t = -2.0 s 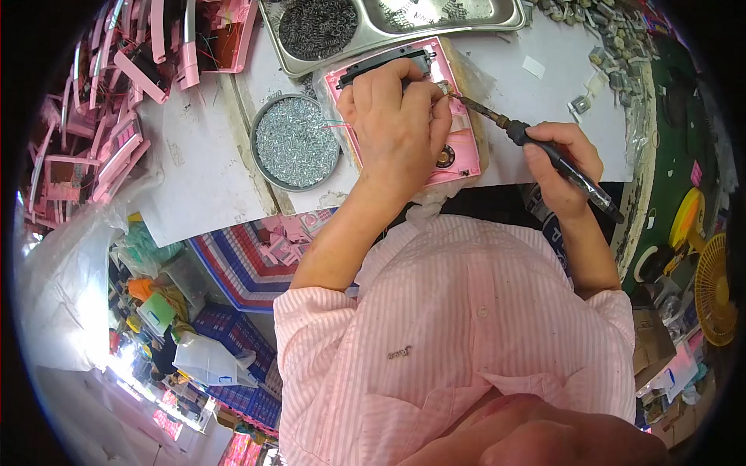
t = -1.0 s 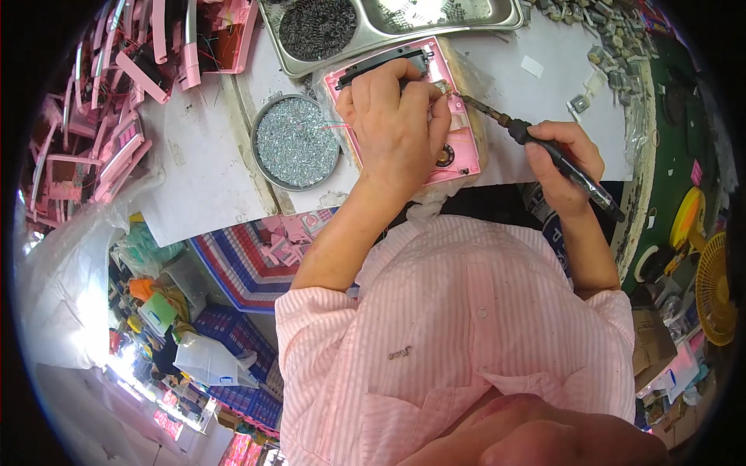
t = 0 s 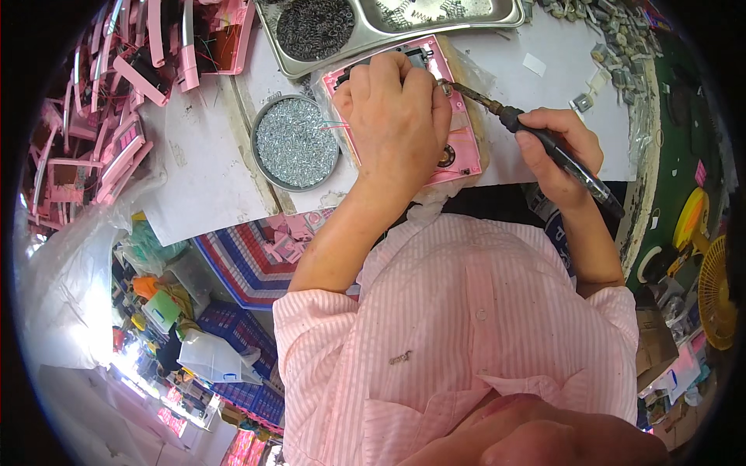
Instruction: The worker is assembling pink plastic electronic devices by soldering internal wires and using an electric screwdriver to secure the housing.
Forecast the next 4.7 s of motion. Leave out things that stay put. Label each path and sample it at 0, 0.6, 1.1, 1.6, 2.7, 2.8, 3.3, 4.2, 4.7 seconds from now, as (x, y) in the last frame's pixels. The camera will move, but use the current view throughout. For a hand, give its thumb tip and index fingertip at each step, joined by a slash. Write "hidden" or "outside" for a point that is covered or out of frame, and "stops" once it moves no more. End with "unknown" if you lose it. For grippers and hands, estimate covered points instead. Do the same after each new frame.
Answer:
black soldering iron: (534, 135) (538, 138) (560, 127) (491, 97) (508, 123) (502, 126) (494, 126) (491, 124) (492, 120)
left hand: (437, 93)/(428, 88) (439, 92)/(432, 84) (363, 139)/(349, 126) (403, 101)/(402, 97) (397, 94)/(388, 96) stops
right hand: (515, 135)/(523, 117) (517, 141)/(527, 122) (547, 129)/(555, 109) (468, 118)/(465, 69) (492, 132)/(496, 102) (486, 136)/(489, 106) (476, 133)/(476, 106) (471, 130)/(469, 109) (474, 126)/(470, 103)

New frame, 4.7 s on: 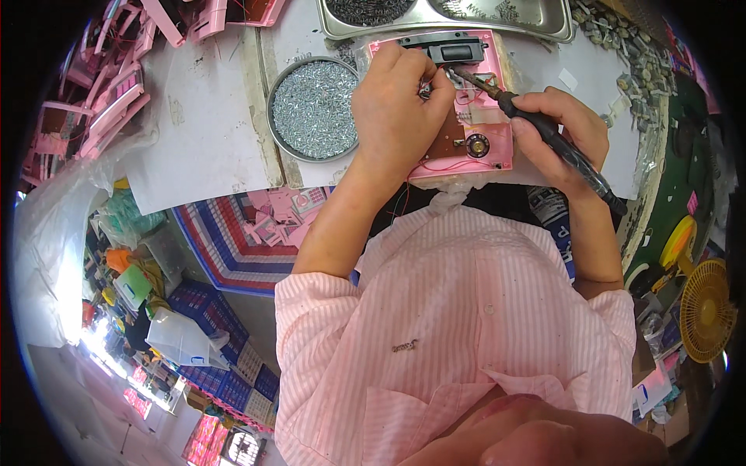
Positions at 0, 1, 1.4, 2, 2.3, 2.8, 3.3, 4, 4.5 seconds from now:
black soldering iron: (536, 121) (564, 138) (594, 140) (601, 146) (603, 158) (565, 188) (572, 185) (568, 190) (585, 186)
left hand: (439, 75)/(430, 77) (434, 74)/(428, 76) (485, 141)/(478, 128) (478, 140)/(476, 129) (478, 133)/(478, 125) (471, 133)/(474, 125) (472, 135)/(475, 127) (466, 142)/(481, 133) (462, 149)/(478, 135)
right hand: (517, 123)/(519, 101) (544, 139)/(554, 118) (577, 142)/(588, 120) (586, 147)/(600, 124) (588, 161)/(601, 140) (547, 189)/(552, 174) (557, 186)/(560, 169) (553, 193)/(557, 176) (572, 184)/(576, 166)

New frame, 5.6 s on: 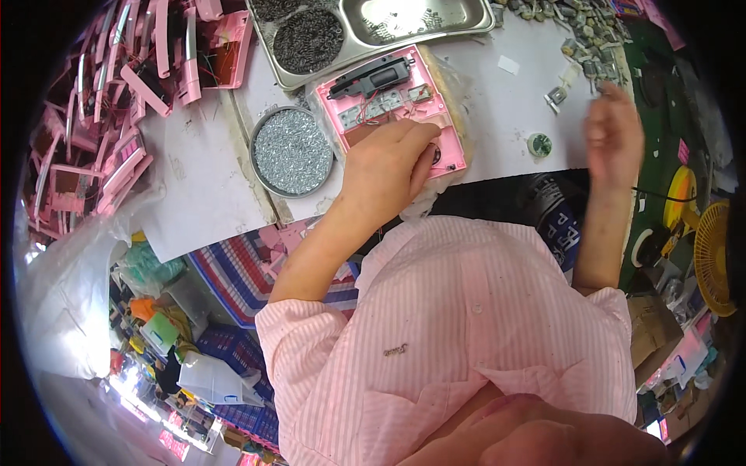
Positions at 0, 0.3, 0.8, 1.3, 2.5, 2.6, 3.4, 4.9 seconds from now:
pink plastic back cover: hidden hidden hidden hidden hidden hidden (299, 85) (322, 94)
left hand: (431, 150)/(436, 135) (418, 148)/(428, 124) (395, 105)/(395, 94) (385, 118)/(391, 106) (409, 169)/(428, 107) (412, 167)/(428, 104) (312, 118)/(316, 98) (345, 120)/(344, 102)
right hand: (617, 116)/(606, 95) (452, 157)/(446, 136) (451, 98)/(458, 89) (435, 92)/(444, 87) unknown

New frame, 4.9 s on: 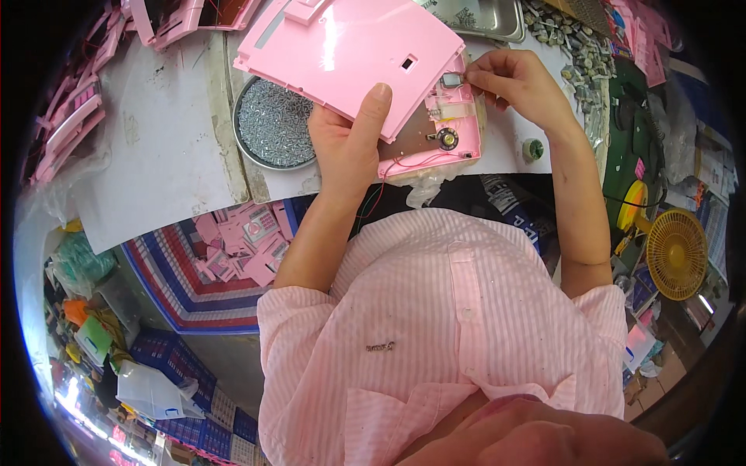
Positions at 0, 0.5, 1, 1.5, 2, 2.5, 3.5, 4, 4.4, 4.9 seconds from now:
pink plastic back cover: (350, 56) (350, 56) (348, 57) (569, 69) (564, 89) (437, 97) (413, 101) stops
gray electric screwdriver: hidden hidden hidden hidden hidden hidden hidden hidden (653, 147) (628, 123)
left hand: (378, 87)/(370, 70) (380, 89)/(374, 73) (378, 89)/(371, 74) (456, 157)/(454, 85) (453, 152)/(456, 83) (417, 138)/(358, 67) (332, 140)/(317, 110) (296, 113)/(286, 121) (427, 145)/(429, 141) (344, 114)/(335, 107)
right hand: (468, 74)/(470, 83) (462, 74)/(469, 83) (464, 72)/(465, 78) (599, 71)/(584, 41) (596, 120)/(574, 86) (489, 143)/(500, 92) (489, 87)/(476, 51) unknown

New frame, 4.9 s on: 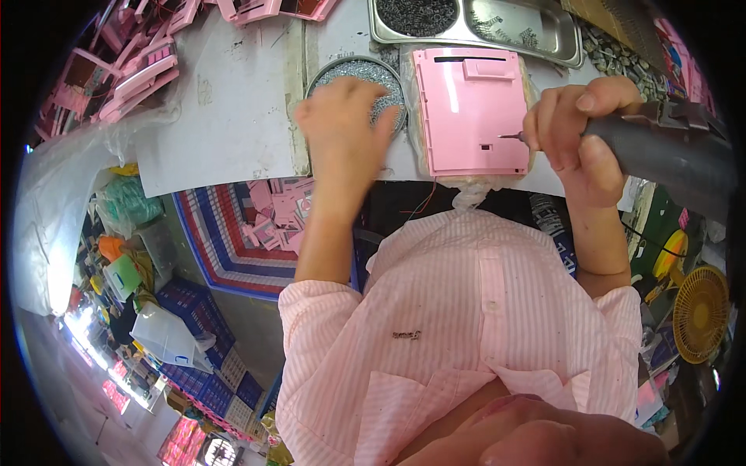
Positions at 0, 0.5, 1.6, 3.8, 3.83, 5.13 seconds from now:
gray electric screwdriver: (650, 149) (647, 207) (650, 130) (566, 4) (556, 1) (506, 24)
left hand: (404, 113)/(397, 105) (397, 104)/(394, 101) (375, 103)/(364, 94) (443, 94)/(439, 86) (441, 94)/(437, 85) (434, 121)/(424, 108)
right hand: (592, 159)/(582, 98) (581, 195)/(595, 159) (586, 114)/(589, 91) (519, 36)/outside (508, 34)/outside (457, 67)/(438, 27)

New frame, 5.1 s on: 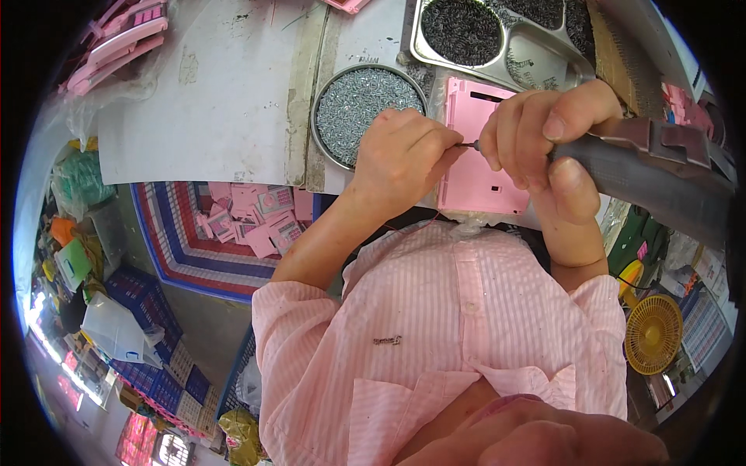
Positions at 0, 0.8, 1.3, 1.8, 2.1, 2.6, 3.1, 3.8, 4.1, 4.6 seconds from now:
pink housing with circuit boards: (486, 149) (486, 149) (486, 149) (486, 149) (486, 149) (489, 144) (246, 218) hidden hidden hidden
pink plastic back cover: (486, 146) (486, 146) (486, 146) (486, 146) (486, 146) (492, 139) (242, 214) hidden hidden hidden
gray electric screwdriver: (629, 172) (575, 141) (629, 235) (612, 272) (587, 249) (547, 245) (679, 236) (682, 109) hidden hidden
left hand: (456, 154)/(455, 142) (412, 130)/(397, 127) (457, 182)/(459, 175) (456, 203)/(453, 201) (417, 187)/(424, 157) (504, 119)/(512, 86) (259, 233)/(254, 220) unknown
right hand: (579, 184)/(562, 121) (449, 135)/(464, 114) (570, 264)/(562, 197) (540, 303)/(543, 242) (495, 253)/(502, 219) (456, 229)/(467, 218) (684, 278)/(695, 232) (630, 171)/(680, 139) (600, 181)/(633, 148) (527, 104)/(459, 122)

